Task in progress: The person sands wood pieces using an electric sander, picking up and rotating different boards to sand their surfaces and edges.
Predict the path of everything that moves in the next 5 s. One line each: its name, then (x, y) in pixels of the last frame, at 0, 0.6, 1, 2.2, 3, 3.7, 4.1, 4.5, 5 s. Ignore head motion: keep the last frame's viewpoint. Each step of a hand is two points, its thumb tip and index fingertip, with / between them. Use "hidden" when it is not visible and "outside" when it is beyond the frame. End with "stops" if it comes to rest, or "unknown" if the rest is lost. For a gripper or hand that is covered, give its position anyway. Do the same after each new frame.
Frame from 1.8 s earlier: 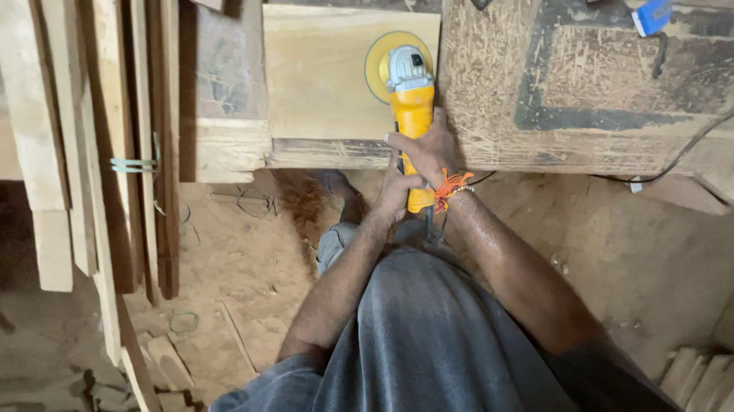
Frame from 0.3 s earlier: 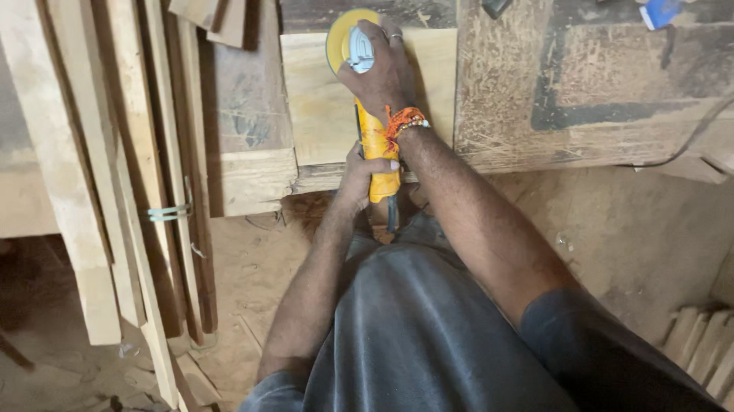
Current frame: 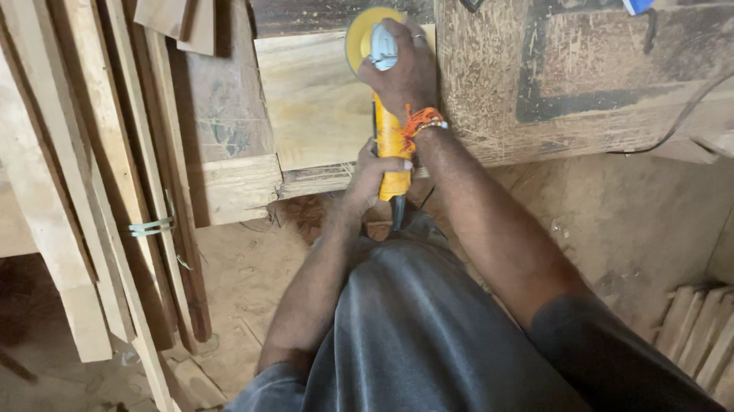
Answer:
yellow electric disc sander: (388, 97) (445, 112) (414, 133) (405, 140) (375, 179) (370, 184) (450, 174) (385, 180) (354, 172)
left hand: (407, 163)/(400, 139) (457, 173)/(447, 150) (432, 196)/(429, 171) (425, 197)/(418, 175) (408, 227)/(402, 207) (408, 230)/(403, 210) (467, 229)/(459, 203) (418, 229)/(411, 208) (392, 221)/(386, 200)
right hand: (367, 67)/(389, 23) (435, 74)/(457, 42) (398, 101)/(415, 67) (380, 107)/(396, 72) (349, 158)/(352, 123) (341, 171)/(339, 136) (433, 147)/(446, 115) (359, 161)/(363, 125) (326, 153)/(326, 115)

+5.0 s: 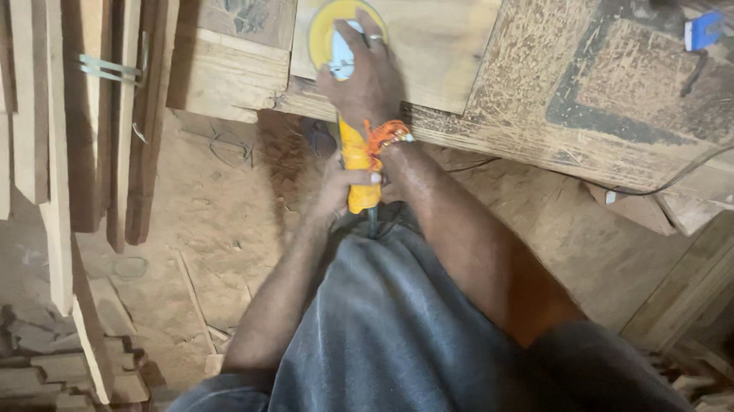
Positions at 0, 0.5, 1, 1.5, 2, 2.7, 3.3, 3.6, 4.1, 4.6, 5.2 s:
yellow electric disc sander: (351, 105) (334, 93) (407, 38) (446, 119) (320, 115) (492, 115) (306, 158) (296, 177) (285, 184) (267, 177) (299, 101)
pale rectangular wooden board: (396, 33) (396, 33) (396, 33) (396, 33) (396, 33) (396, 33) outside (387, 3) (473, 25) (432, 11) outside
left hand: (375, 176)/(374, 154) (358, 166)/(359, 142) (413, 118)/(412, 88) (434, 187)/(437, 158) (349, 188)/(348, 165) (476, 205)/(477, 163) (402, 222)/(375, 184) (407, 227)/(371, 188) (402, 229)/(369, 190) (383, 232)/(351, 190) (370, 194)/(362, 159)
right hand: (326, 70)/(341, 22) (308, 55)/(324, 6) outside (440, 77)/(471, 43) (285, 83)/(299, 31) (590, 106)/(601, 91) (437, 24)/outside (464, 8)/outside (515, 109)/(530, 86) (490, 62)/(537, 39) (448, 58)/(480, 29)

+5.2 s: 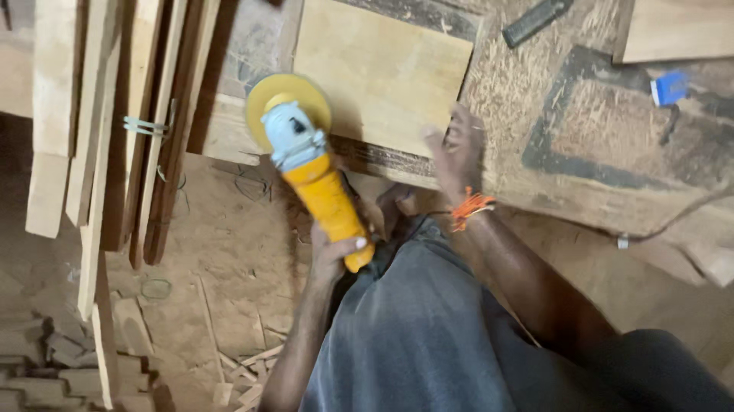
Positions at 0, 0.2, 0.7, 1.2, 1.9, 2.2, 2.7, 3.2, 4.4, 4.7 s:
yellow electric disc sander: (307, 169) (359, 145) (408, 121) (312, 73) (404, 102) (443, 119) (375, 117) (323, 114) (391, 162) (331, 155)
left hand: (360, 240)/(356, 211) (383, 217)/(382, 187) (408, 187)/(412, 163) (329, 138)/(337, 117) (404, 169)/(405, 145) (435, 183)/(437, 159) (380, 180)/(381, 157) (341, 176)/(346, 155) (395, 219)/(399, 205) (349, 210)/(349, 192)
right hand: (427, 133)/(454, 109) (351, 149)/(390, 96) (397, 85)/(424, 55) (288, 31)/outside (395, 60)/(428, 30) (442, 77)/(474, 55) (361, 81)/(390, 49) (302, 83)/(325, 44) (379, 131)/(401, 103) (307, 129)/(319, 95)

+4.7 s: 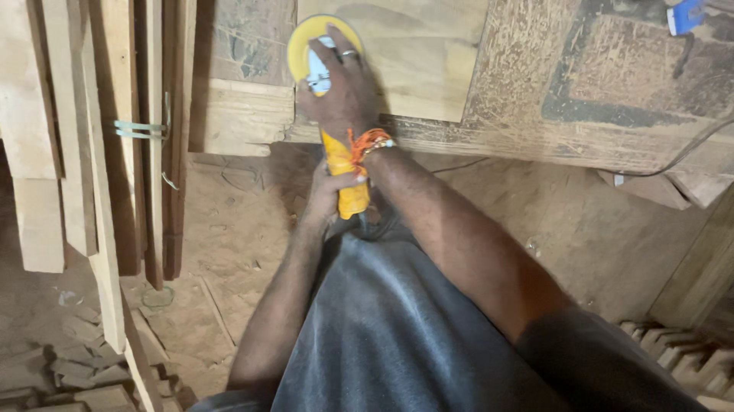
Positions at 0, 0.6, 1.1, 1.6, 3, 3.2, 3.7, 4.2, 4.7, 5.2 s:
yellow electric disc sander: (334, 117) (382, 141) (452, 146) (382, 140) (412, 77) (344, 75) (415, 40) (509, 82) (612, 88) (706, 57)
left hand: (361, 179)/(357, 158) (402, 199)/(397, 178) (457, 208)/(457, 190) (404, 200)/(398, 178) (422, 150)/(419, 129) (371, 146)/(367, 123) (427, 119)/(420, 97) (495, 159)/(490, 131) (561, 175)/(551, 119) (555, 172)/(571, 124)
right hand: (303, 88)/(313, 43) (359, 112)/(372, 72) (441, 115)/(466, 84) (360, 115)/(374, 74) (397, 34)/outside (316, 37)/outside outside (514, 32)/(565, 5) (585, 105)/(591, 94) (671, 81)/(647, 70)

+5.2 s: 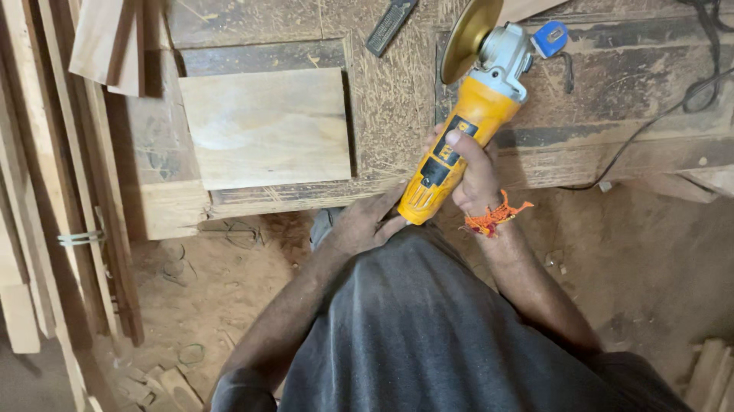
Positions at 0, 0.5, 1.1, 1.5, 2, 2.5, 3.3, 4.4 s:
yellow electric disc sander: (482, 109) (524, 118) (522, 178) (517, 194) (530, 183) (523, 135) (563, 161) (618, 125)
pale rectangular wooden board: (267, 128) (273, 121) (280, 157) (259, 149) (210, 45) (233, 53) (344, 50) (426, 69)
left hand: (404, 223)/(401, 182) (295, 129)/(262, 56) (278, 159)/(258, 97) (264, 129)/(252, 112) (221, 68)/(196, 35) (219, 78)/(204, 28) (337, 74)/(312, 48) (465, 223)/(461, 186)
right hand: (452, 138)/(445, 127) (496, 140)/(488, 128) (486, 190)/(491, 174) (480, 197)/(493, 180) (490, 192)/(498, 175) (487, 149)/(485, 135) (524, 173)/(527, 156) (572, 141)/(581, 123)

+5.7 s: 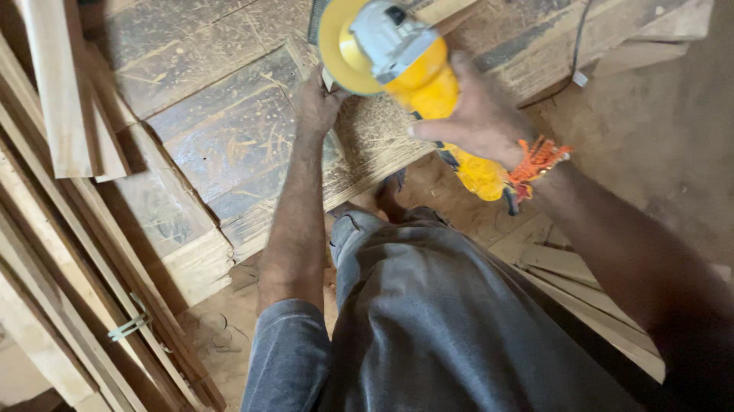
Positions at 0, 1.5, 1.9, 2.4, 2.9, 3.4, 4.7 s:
yellow electric disc sander: (422, 86) (413, 107) (483, 76) (605, 32) (566, 42) (478, 41) (264, 182)
pale rectangular wooden board: (407, 34) (399, 43) (395, 53) (386, 51) (329, 155) (254, 104) (235, 108)
left hand: (349, 89)/(335, 66) (337, 85)/(334, 70) (350, 91)/(335, 72) (351, 105)/(326, 84) (292, 200)/(292, 194) (241, 183)/(251, 169) (236, 177)/(210, 164)
right hand: (417, 133)/(440, 74) (408, 151)/(424, 102) (464, 118)/(477, 70) (579, 70)/(586, 38) (543, 76)/(550, 42) (460, 93)/(467, 24) (278, 232)/(268, 158)

